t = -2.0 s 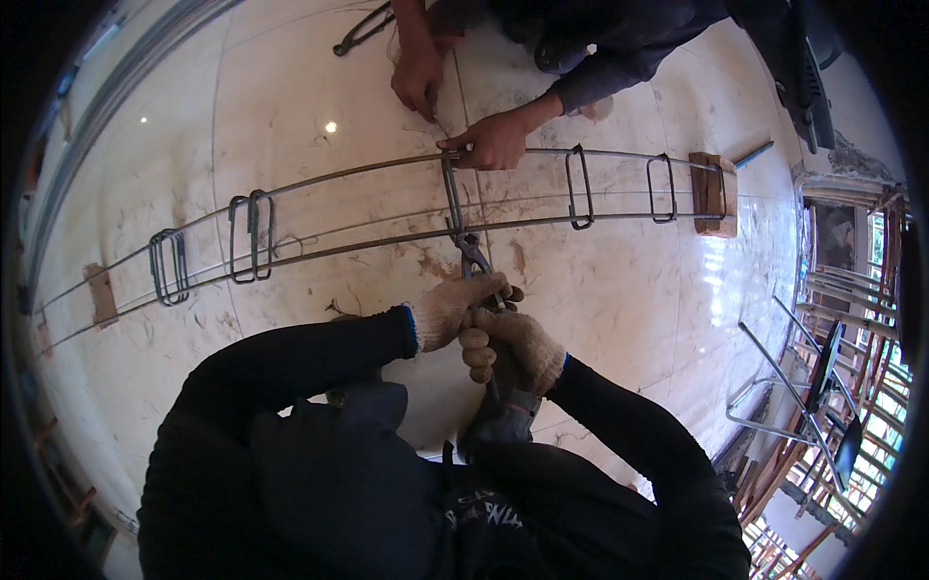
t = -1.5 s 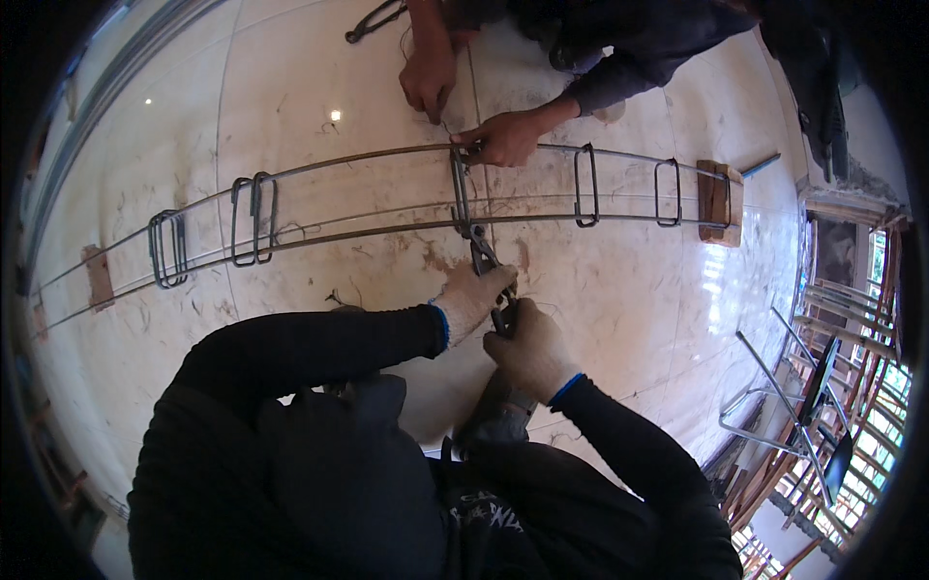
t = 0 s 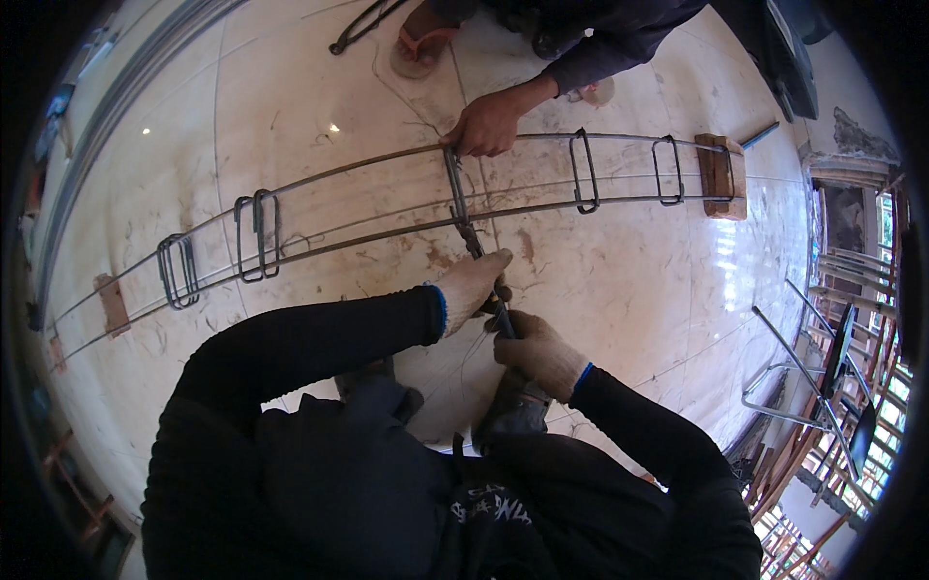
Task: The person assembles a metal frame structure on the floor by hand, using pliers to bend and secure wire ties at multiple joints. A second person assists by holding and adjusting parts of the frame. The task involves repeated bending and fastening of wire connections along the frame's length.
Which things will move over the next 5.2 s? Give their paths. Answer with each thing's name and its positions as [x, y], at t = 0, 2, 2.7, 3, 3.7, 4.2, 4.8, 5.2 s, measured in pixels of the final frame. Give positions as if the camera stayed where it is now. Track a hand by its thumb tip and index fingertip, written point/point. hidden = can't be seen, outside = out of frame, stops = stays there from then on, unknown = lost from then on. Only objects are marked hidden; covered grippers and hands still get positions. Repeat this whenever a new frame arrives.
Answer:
black long-handled pliers: [488, 283] [580, 297] stops
thin tie wire: hidden [512, 317] [427, 289] [412, 288] [395, 314] [445, 356] [406, 352] [393, 338]
left hand: [508, 252]/[504, 281] [516, 325]/[504, 359] [388, 322]/[389, 341] [408, 288]/[426, 304] [387, 322]/[396, 340] [422, 370]/[428, 379] [356, 293]/[348, 266] [283, 236]/[267, 244]
right hand: [492, 350]/[491, 339] [542, 287]/[528, 283] [482, 227]/[471, 224] [429, 265]/[418, 259] [383, 298]/[395, 299] [436, 325]/[451, 333] [424, 327]/[427, 324] [416, 329]/[445, 317]

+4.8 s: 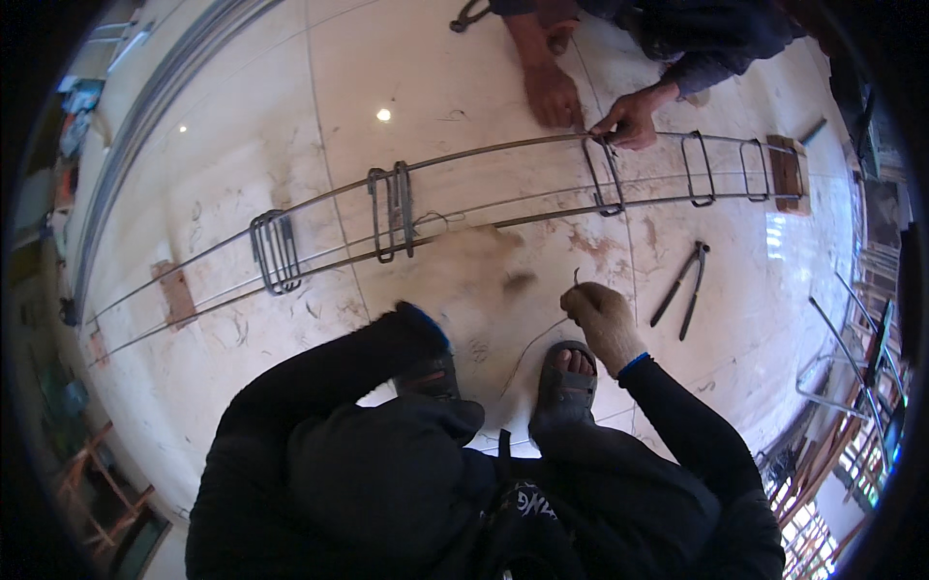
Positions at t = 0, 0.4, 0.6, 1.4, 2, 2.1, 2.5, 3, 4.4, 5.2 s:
thin tie wire: [544, 333] [522, 321] [522, 321] [522, 321] [522, 321] [522, 321] [524, 316] [527, 316] [498, 278] [481, 240]
rectangular steel stirrup: [401, 210] [396, 203] [457, 195] [463, 188] stops
left hand: [520, 273]/[504, 247] [416, 215]/[390, 224] [453, 198]/[440, 212] [476, 197]/[461, 205] [478, 198]/[464, 206] [478, 198]/[463, 206] [475, 196]/[459, 209] [485, 249]/[460, 227] [484, 219]/[475, 209] [476, 241]/[478, 208]
right hand: [569, 307]/[566, 305] [553, 311]/[576, 298] [547, 282]/[588, 214] [491, 229]/[558, 162] [551, 258]/[582, 233] [568, 279]/[589, 266] [560, 290]/[569, 285] [563, 284]/[567, 273] [481, 228]/[475, 223] [491, 250]/[487, 260]

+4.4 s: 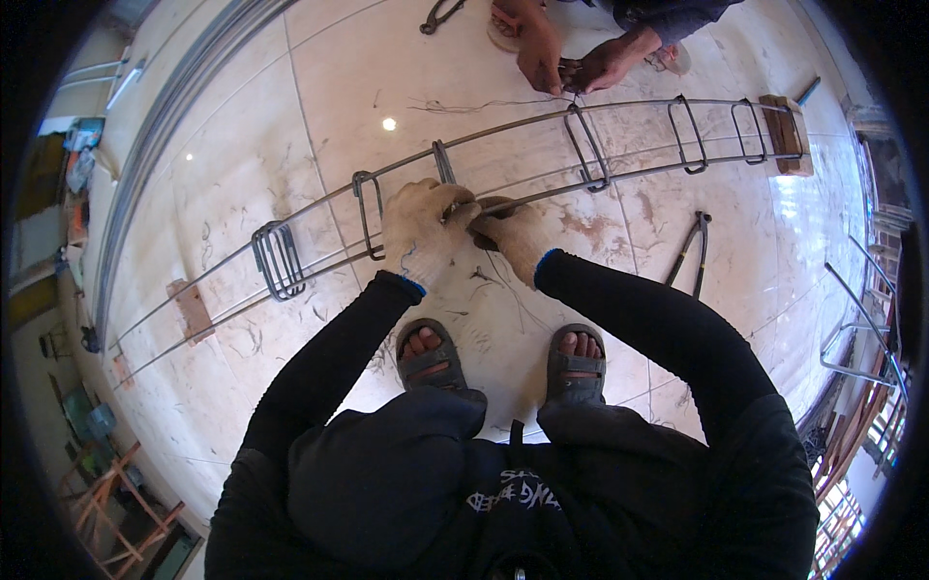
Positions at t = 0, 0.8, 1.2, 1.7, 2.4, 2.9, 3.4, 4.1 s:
thin tie wire: [493, 265] [472, 229] [464, 230] [481, 213] [462, 214] [460, 210] [451, 212] [417, 185]
left hand: [471, 207]/[463, 198] [468, 231]/[465, 197] [459, 226]/[466, 207] [458, 220]/[468, 209] [452, 209]/[462, 200] [451, 205]/[461, 196] [459, 227]/[460, 214] [435, 199]/[441, 196]
right hand: [473, 217]/[467, 214] [482, 237]/[481, 248] [467, 242]/[456, 254] [523, 206]/[503, 226] [472, 216]/[476, 209] [460, 223]/[470, 207] [464, 224]/[463, 209] [458, 226]/[462, 214]

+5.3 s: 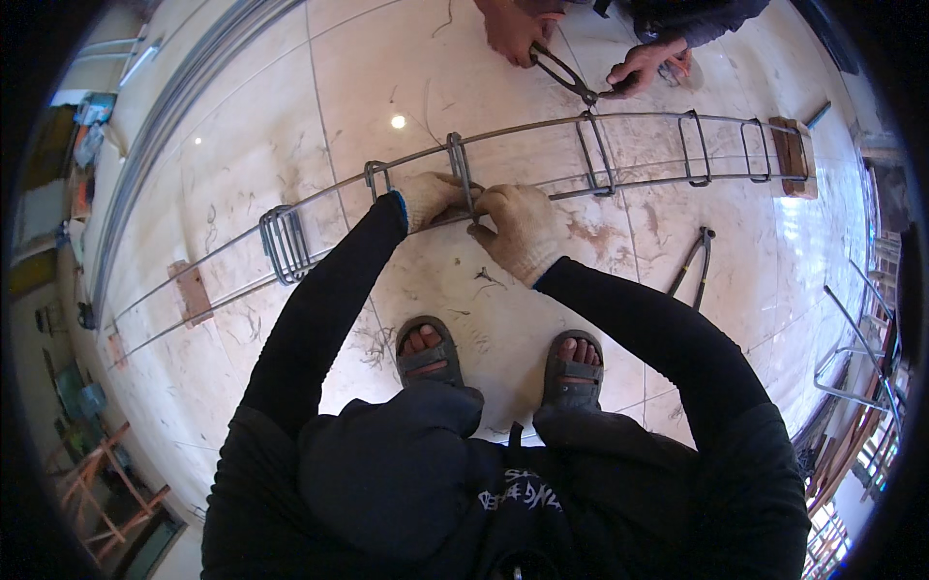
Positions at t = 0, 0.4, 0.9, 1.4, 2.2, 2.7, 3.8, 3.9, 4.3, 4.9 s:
thin tie wire: [472, 215] [473, 214] [469, 217] [462, 226] [474, 242] [488, 269] [507, 279] stops
left hand: [477, 192]/[482, 196] [470, 205]/[471, 206] [470, 219]/[444, 218] [461, 238]/[451, 227] [480, 249]/[472, 244] [501, 310]/[521, 341] [322, 189]/[320, 157] [319, 185]/[318, 154] [323, 188]/[329, 158] [474, 198]/[473, 204]

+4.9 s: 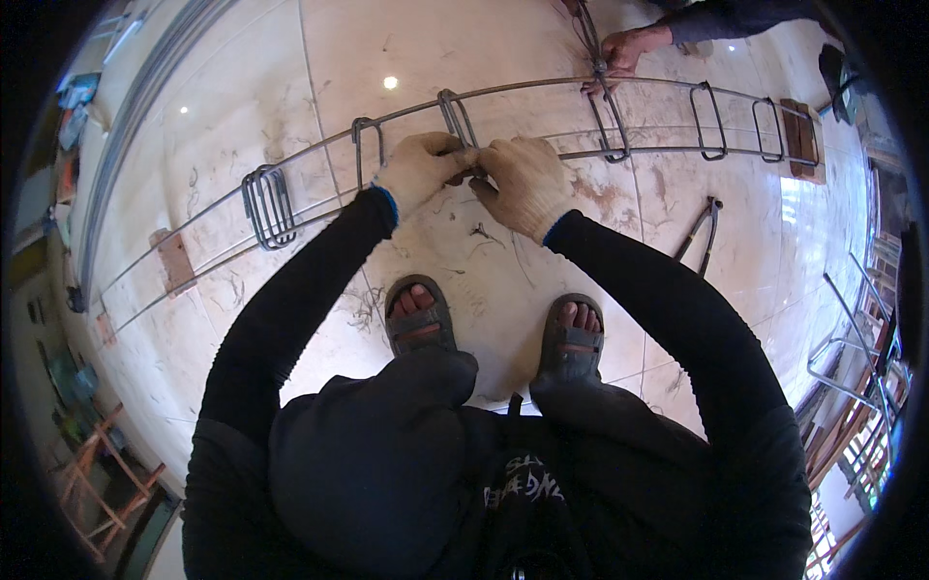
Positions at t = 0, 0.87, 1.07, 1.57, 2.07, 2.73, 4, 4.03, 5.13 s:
thin tie wire: [511, 244] [473, 187] [482, 183] [483, 179] [474, 155] [492, 104] [480, 161] [478, 157] [484, 181]
rectangular steel stirrup: [459, 128] [463, 145] [472, 141] [464, 133] [458, 124] [458, 124] stops
left hand: [472, 150]/[470, 157] [474, 146]/[469, 157] [477, 147]/[472, 157] [480, 152]/[469, 149] [472, 151]/[458, 146] [467, 153]/[466, 143] [487, 182]/[467, 170] [486, 182]/[467, 171] [466, 171]/[457, 177]
right hand: [481, 184]/[487, 174] [470, 190]/[465, 211] [469, 192]/[465, 206] [480, 188]/[489, 203] [475, 166]/[488, 158] [487, 199]/[480, 181] [496, 139]/[500, 136] [495, 138]/[499, 134] [507, 198]/[510, 199]

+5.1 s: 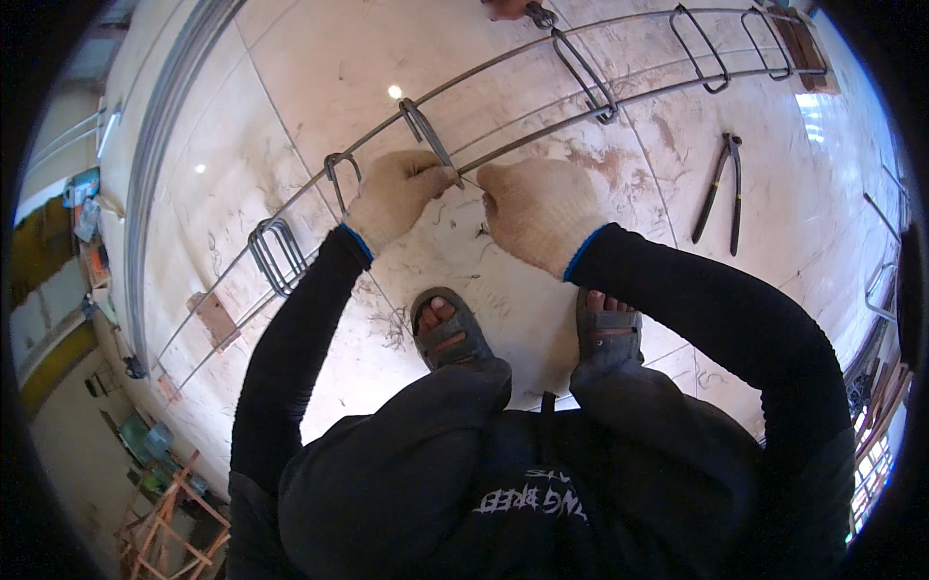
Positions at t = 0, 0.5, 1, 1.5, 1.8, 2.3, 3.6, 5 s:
black long-handled pliers: [721, 188] [721, 188] [721, 188] [721, 188] [721, 188] [693, 213] [482, 242] [472, 256]
thin tie wire: [467, 181] [453, 199] [445, 196] [456, 200] [434, 204] [500, 232] [507, 226] [493, 200]
left hand: [447, 176]/[443, 184] [461, 173]/[432, 174] [450, 211]/[463, 218] [438, 195]/[459, 213] [424, 185]/[453, 199] [460, 202]/[476, 204] [460, 176]/[483, 179] [450, 180]/[526, 204]
right hand: [493, 194]/[499, 193] [447, 224]/[455, 240] [474, 193]/[466, 179] [496, 200]/[488, 191] [673, 164]/[699, 156] [686, 233]/[698, 229] [581, 251]/[539, 229] [515, 220]/[523, 250]

